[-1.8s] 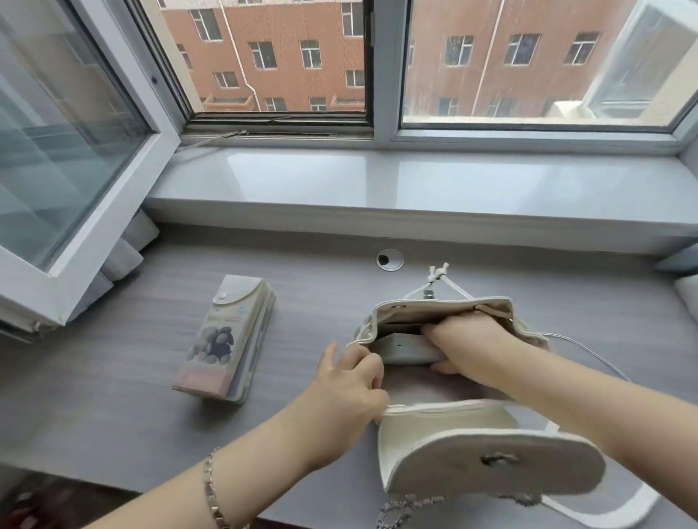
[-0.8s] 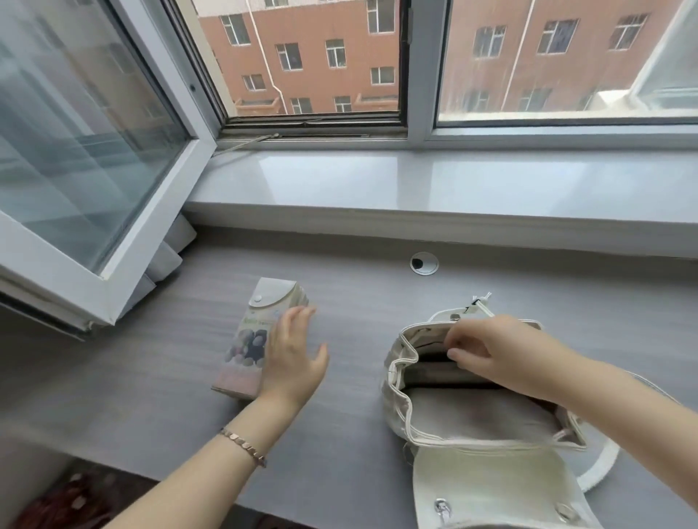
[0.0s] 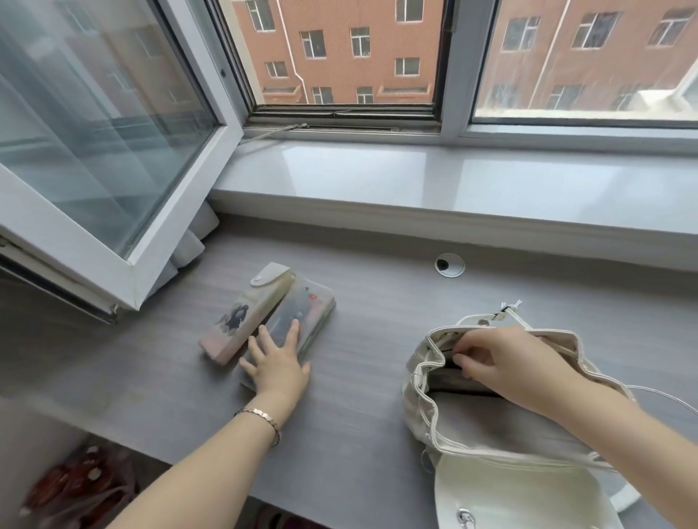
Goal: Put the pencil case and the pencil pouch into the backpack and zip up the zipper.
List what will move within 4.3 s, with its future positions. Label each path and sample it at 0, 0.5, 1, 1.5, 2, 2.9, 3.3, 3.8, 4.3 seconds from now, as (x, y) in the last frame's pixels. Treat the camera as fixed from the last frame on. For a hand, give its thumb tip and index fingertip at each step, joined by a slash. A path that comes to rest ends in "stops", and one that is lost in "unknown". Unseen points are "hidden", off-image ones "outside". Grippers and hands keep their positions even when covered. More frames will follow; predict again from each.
white quilted backpack: (507, 414) (520, 420) (520, 426) (515, 431) (519, 435) (506, 438) (496, 426) (494, 436) (488, 406)
translucent plastic pencil case: (292, 327) (405, 305) (550, 318) (519, 373) (516, 382) (494, 400) (521, 459) (572, 409) (601, 318)
flat grey box: (456, 382) (456, 382) hidden hidden hidden hidden hidden hidden (504, 392)
left hand: (309, 358)/(293, 315) (425, 323)/(384, 262) (452, 448)/(467, 433) (387, 438)/(395, 435) (416, 410)/(417, 437) (414, 389)/(405, 407) (399, 404)/(390, 405) (407, 403)/(409, 410) (448, 364)/(453, 353)
right hand: (454, 353)/(447, 354) (440, 315)/(434, 351) (517, 333)/(526, 299) (520, 428)/(502, 371) (534, 433)/(499, 389) (514, 426)/(518, 386) (533, 448)/(515, 405) (556, 425)/(541, 389) (553, 342)/(578, 308)

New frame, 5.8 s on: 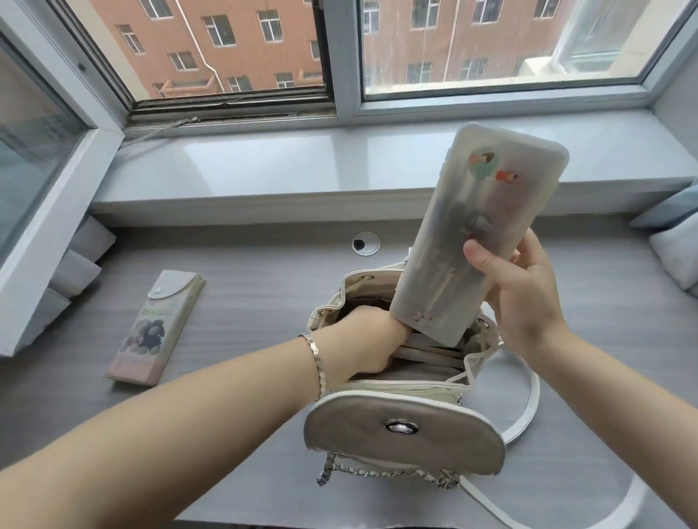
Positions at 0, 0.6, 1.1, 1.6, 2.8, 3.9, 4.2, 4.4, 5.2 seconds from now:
white quilted backpack: (401, 369) (404, 381) (398, 386) (398, 387) (395, 397) (380, 385) (376, 382) (387, 368) (392, 356)
translucent plastic pencil case: (478, 235) (505, 252) (522, 239) (525, 249) (572, 379) (494, 345) (467, 333) (484, 265) (364, 301)
left hand: (386, 343)/(394, 325) (397, 355)/(399, 324) (412, 361)/(402, 324) (410, 366)/(400, 332) (406, 365)/(395, 329) unknown
right hand: (457, 245)/(474, 227) (523, 213)/(502, 221) (546, 204)/(518, 205) (554, 214)/(517, 214) (566, 311)/(492, 314) unknown

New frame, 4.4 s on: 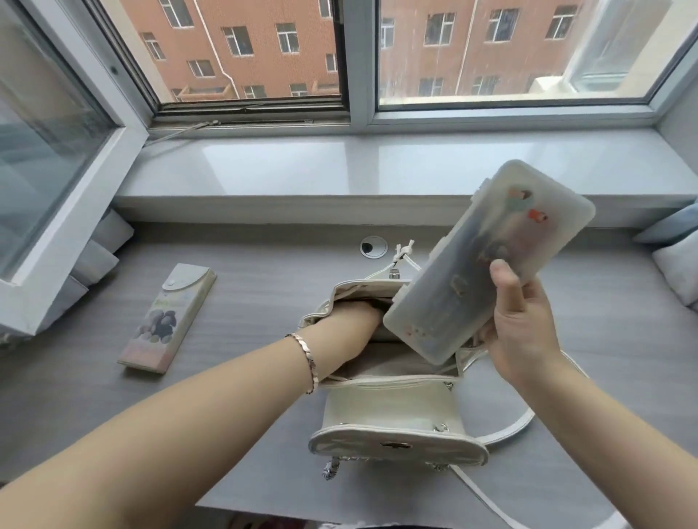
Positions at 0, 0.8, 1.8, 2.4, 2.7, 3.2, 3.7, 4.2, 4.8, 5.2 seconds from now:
white quilted backpack: (390, 365) (395, 354) (413, 349) (419, 351) (414, 346) (401, 341) (417, 364) (413, 354) stops
translucent plastic pencil case: (487, 262) (372, 297) (358, 322) (366, 326) (378, 326) (378, 326) (378, 326) hidden hidden hidden
printed pencil pouch with snap flap: (167, 317) (167, 317) (167, 317) (167, 317) (174, 308) (251, 245) (433, 236) (395, 310) (392, 312) (390, 324)
left hand: (383, 320)/(380, 315) (356, 342)/(350, 341) (334, 305)/(321, 312) (307, 287)/(308, 304) (203, 335)/(143, 318) (277, 267)/(238, 268) (360, 336)/(357, 345) (329, 342)/(363, 300) (309, 323)/(347, 287) (322, 314)/(354, 276)
right hand: (488, 251)/(487, 256) (398, 312)/(391, 276) (365, 335)/(356, 299) (346, 318)/(361, 302) (361, 305)/(359, 292) (352, 265)/(365, 294) (459, 244)/(436, 233) (416, 296)/(410, 293) (383, 358)/(370, 278) (388, 380)/(366, 300)

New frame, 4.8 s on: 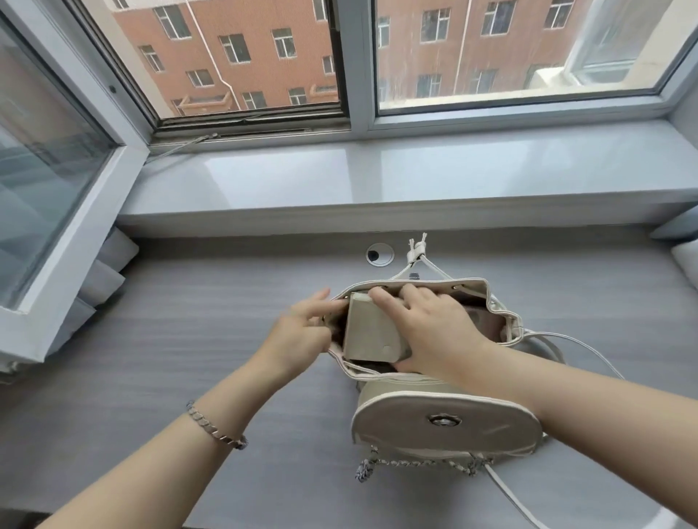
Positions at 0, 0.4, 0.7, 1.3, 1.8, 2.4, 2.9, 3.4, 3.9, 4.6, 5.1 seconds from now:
white quilted backpack: (428, 371) (428, 368) (428, 370) (438, 394) (437, 386) (416, 366) (418, 365) (419, 365) (418, 367) (417, 373) (412, 364)
printed pencil pouch with snap flap: (404, 329) (401, 340) (405, 355) (435, 375) (435, 375) hidden hidden hidden hidden hidden hidden
left hand: (317, 341)/(355, 301) (331, 330)/(362, 290) (335, 332)/(357, 273) (395, 423)/(404, 323) (370, 336)/(405, 305) (383, 417)/(461, 345) (403, 419)/(462, 374) (479, 380)/(445, 357) (462, 376)/(436, 384) (456, 405)/(447, 391) (432, 394)/(431, 371)
right hand: (395, 373)/(378, 291) (402, 396)/(375, 312) (376, 349)/(358, 316) (399, 270)/(394, 292) (488, 168)/(484, 248) (434, 363)/(462, 400) (440, 414)/(476, 445) (414, 379)/(417, 395) (415, 398)/(397, 389) (428, 422)/(453, 447) (430, 393)/(452, 394)

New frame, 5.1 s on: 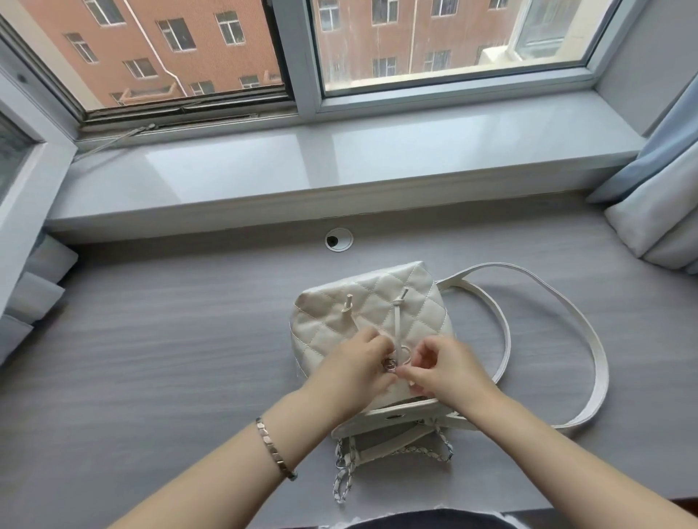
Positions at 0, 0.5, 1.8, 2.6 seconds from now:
left hand: (395, 370)/(392, 348) (388, 340)/(388, 353) (381, 337)/(378, 339) (297, 315)/(277, 296)
right hand: (393, 369)/(413, 367) (384, 373)/(384, 365) (385, 352)/(390, 361) (446, 316)/(448, 323)

